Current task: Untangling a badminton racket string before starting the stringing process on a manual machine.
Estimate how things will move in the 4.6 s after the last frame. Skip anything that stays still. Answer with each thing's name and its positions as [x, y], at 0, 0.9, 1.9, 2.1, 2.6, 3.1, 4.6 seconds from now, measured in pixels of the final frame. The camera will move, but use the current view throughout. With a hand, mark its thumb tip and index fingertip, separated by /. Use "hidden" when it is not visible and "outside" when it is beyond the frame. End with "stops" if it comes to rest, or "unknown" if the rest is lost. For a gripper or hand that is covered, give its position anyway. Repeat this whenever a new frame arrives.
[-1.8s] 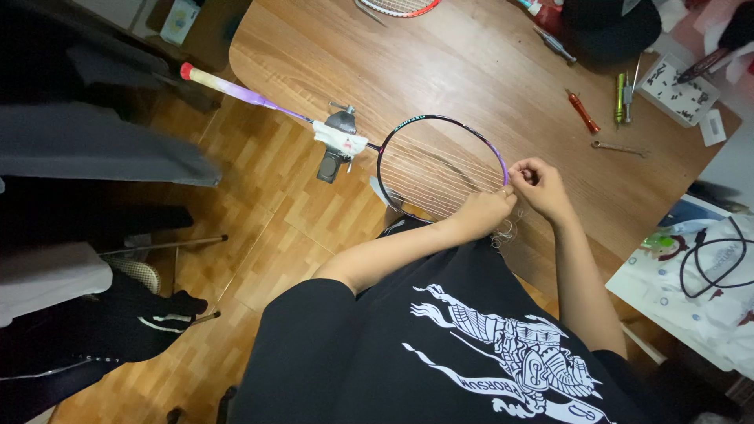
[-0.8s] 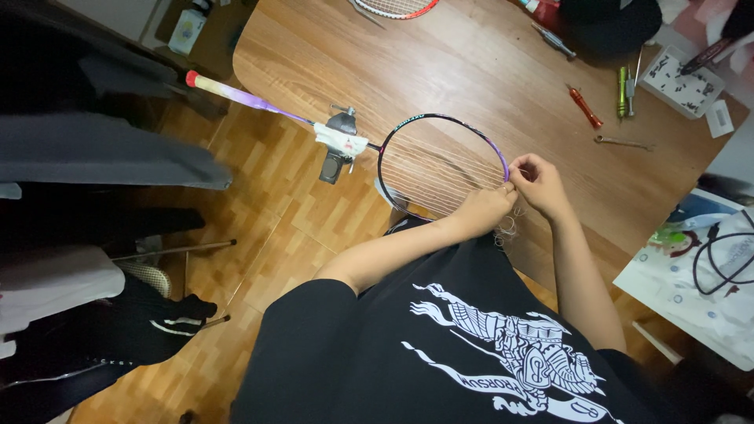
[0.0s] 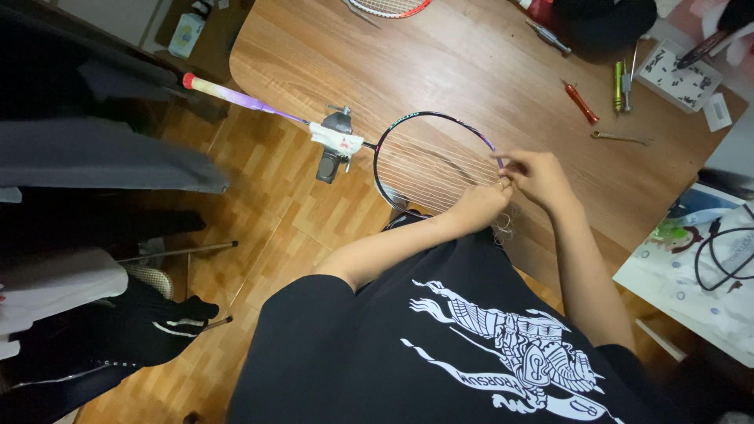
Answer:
tangled white racket string: [503, 224] [427, 157] [412, 124] [414, 122] [418, 121] stops
left hand: [499, 198]/[507, 185] [504, 216]/[512, 201] [505, 196]/[507, 186] [469, 182]/[471, 171] [521, 193]/[522, 178] [524, 198]/[523, 183] [517, 200]/[528, 181]
right hand: [502, 173]/[491, 155] [422, 144]/[420, 142] [410, 121]/[411, 119] [415, 120]/[415, 118] [416, 120]/[419, 121] [417, 117]/[422, 118] [419, 113]/[428, 114]

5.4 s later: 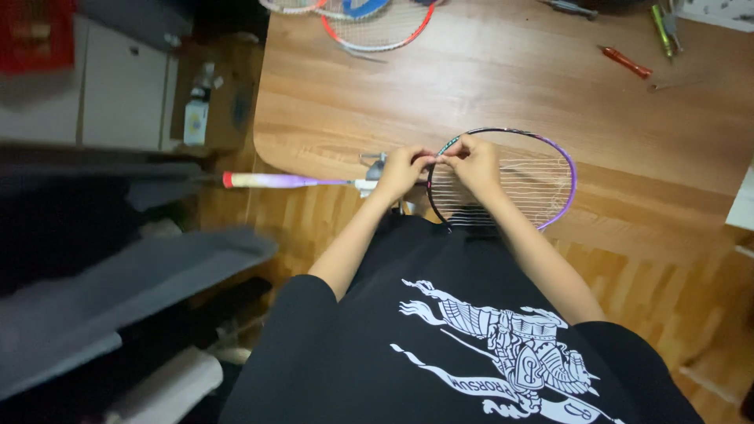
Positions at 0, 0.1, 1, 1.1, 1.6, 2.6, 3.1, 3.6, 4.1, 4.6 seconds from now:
tangled white racket string: [518, 165] [521, 166] [533, 161] [535, 154] [569, 138] [515, 123] [539, 126] [539, 125] [534, 123] [522, 127]
left hand: [429, 158]/[434, 156] [431, 158]/[432, 157] [338, 151]/[333, 162] [321, 162]/[320, 174] [132, 245]/[133, 254] [100, 2]/outside [177, 59]/[183, 75] [259, 76]/[271, 75] [273, 116]/[280, 129] [366, 126]/[362, 140]
right hand: [439, 155]/[448, 155] [442, 158]/[452, 156] [434, 163]/[436, 147] [428, 169]/[423, 155] [415, 158]/[416, 154] [361, 135]/[353, 127] [405, 137]/[409, 134] [403, 138]/[399, 136] [405, 133]/[405, 144] [345, 131]/[340, 128]

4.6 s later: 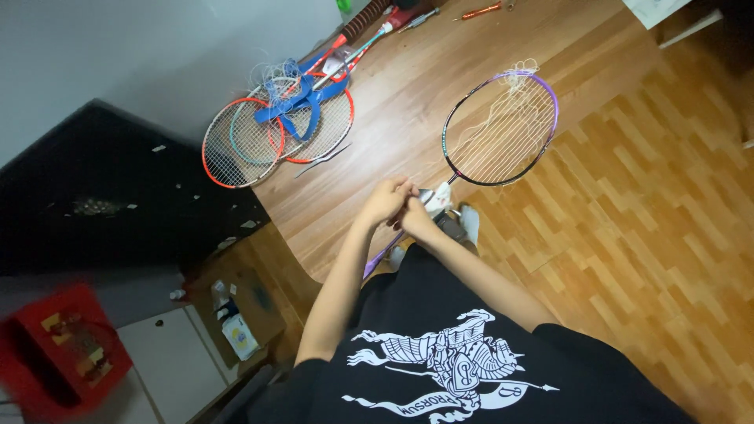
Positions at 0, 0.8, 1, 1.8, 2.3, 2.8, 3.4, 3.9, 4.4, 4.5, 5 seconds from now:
tangled white racket string: [518, 78] [540, 68] outside [565, 31] [534, 56] [516, 82] [507, 51] [518, 54] [506, 79] [516, 63] [519, 61]
left hand: [409, 182]/[414, 195] [438, 170]/[440, 168] [427, 174]/[426, 174] unknown
right hand: [393, 203]/[387, 205] [539, 69]/[532, 70] outside [500, 103]/[483, 87] [356, 291]/[341, 293] [385, 198]/[383, 191] [265, 371]/[255, 373] [412, 184]/[407, 182] [314, 291]/[301, 289] [346, 230]/[327, 216] [389, 195]/[385, 193]

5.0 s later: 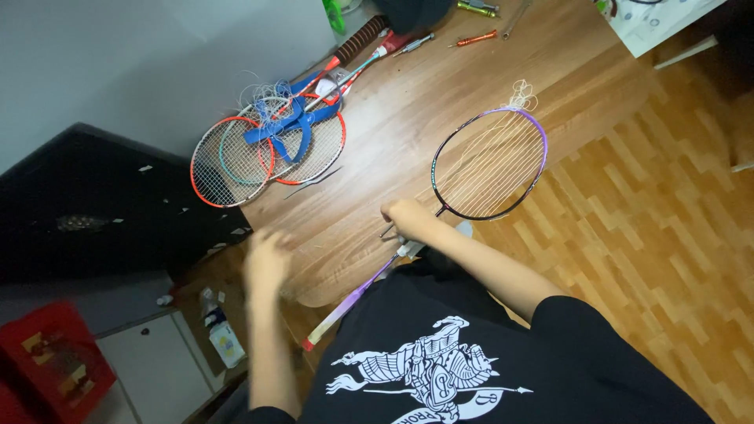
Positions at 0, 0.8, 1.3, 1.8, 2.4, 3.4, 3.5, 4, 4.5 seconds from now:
tangled white racket string: [520, 97] [539, 83] [554, 71] [528, 88] [546, 72] [562, 63] [562, 61] [555, 67] [555, 68]
left hand: [283, 252]/[290, 238] [403, 190]/[409, 185] [396, 208]/[392, 205] [400, 212]/[398, 207] [411, 207]/[405, 201] [543, 78]/[546, 78] [555, 73]/[551, 76] [558, 68]/[545, 68] [538, 62]/[547, 71]
right hand: [392, 220]/[387, 217] [435, 185]/[434, 180] [552, 75]/[546, 79] [589, 40]/[589, 36] [548, 74]/[546, 70] [570, 60]/[575, 55] [568, 65]/[574, 58] [567, 72]/[577, 70] [577, 58]/[581, 59]

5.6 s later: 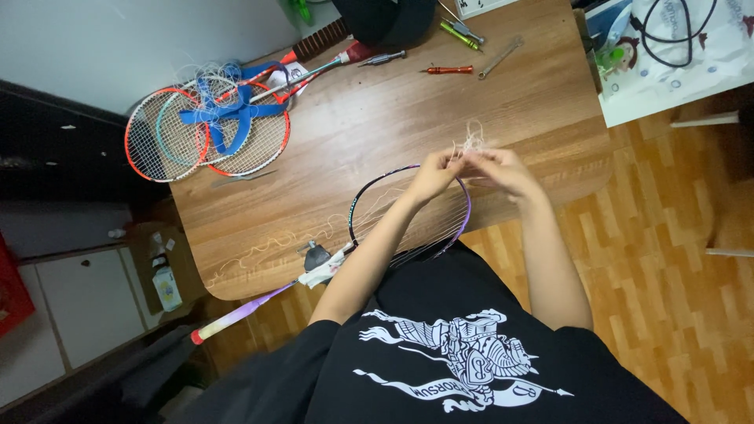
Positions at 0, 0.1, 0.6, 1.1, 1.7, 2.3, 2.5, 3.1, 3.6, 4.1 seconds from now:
tangled white racket string: [470, 141] [476, 142] [464, 143] [499, 133] [516, 133] [495, 141] [488, 152] [494, 138] [462, 135] [452, 143]
left hand: [466, 157]/[472, 158] [467, 163]/[473, 166] [458, 162]/[465, 161] [462, 160]/[464, 163] [461, 154]/[459, 151] [463, 176]/[462, 180] [449, 177]/[453, 183] [468, 161]/[479, 169] [462, 152]/[463, 152] [454, 160]/[453, 157]
right hand: [473, 149]/[465, 153] [475, 149]/[470, 146] [482, 156]/[480, 151] [500, 134]/[500, 120] [535, 118]/[518, 103] [555, 109]/[536, 98] [577, 102]/[545, 97] [525, 110]/[535, 76] [479, 150]/[472, 150] [470, 157]/[469, 150]

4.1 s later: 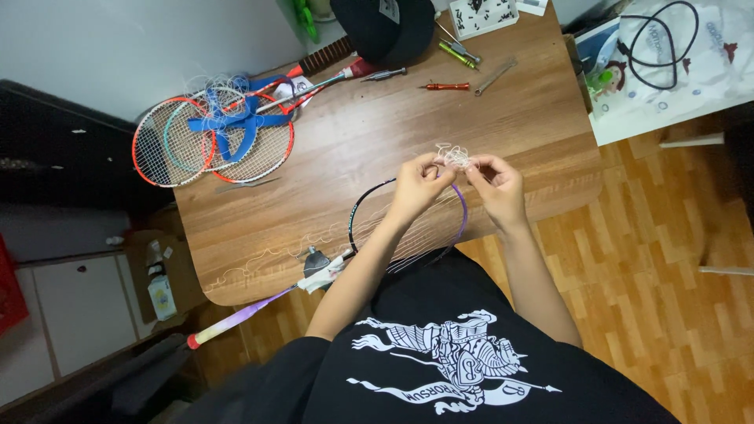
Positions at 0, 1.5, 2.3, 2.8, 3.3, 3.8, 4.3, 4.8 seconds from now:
tangled white racket string: [452, 155] [493, 161] [489, 161] [488, 155] [477, 157] [480, 161] [474, 161] [466, 158]
left hand: [454, 172]/[453, 169] [482, 172]/[484, 168] [478, 177]/[482, 172] [480, 175]/[482, 172] [473, 175]/[474, 173] [476, 181]/[477, 175] [473, 179]/[475, 184] [466, 167]/[463, 178]
right hand: [470, 169]/[468, 162] [493, 167]/[491, 163] [492, 178]/[494, 168] [489, 173]/[491, 165] [483, 177]/[489, 166] [487, 183]/[488, 177] [480, 185]/[480, 183] [495, 175]/[496, 179]

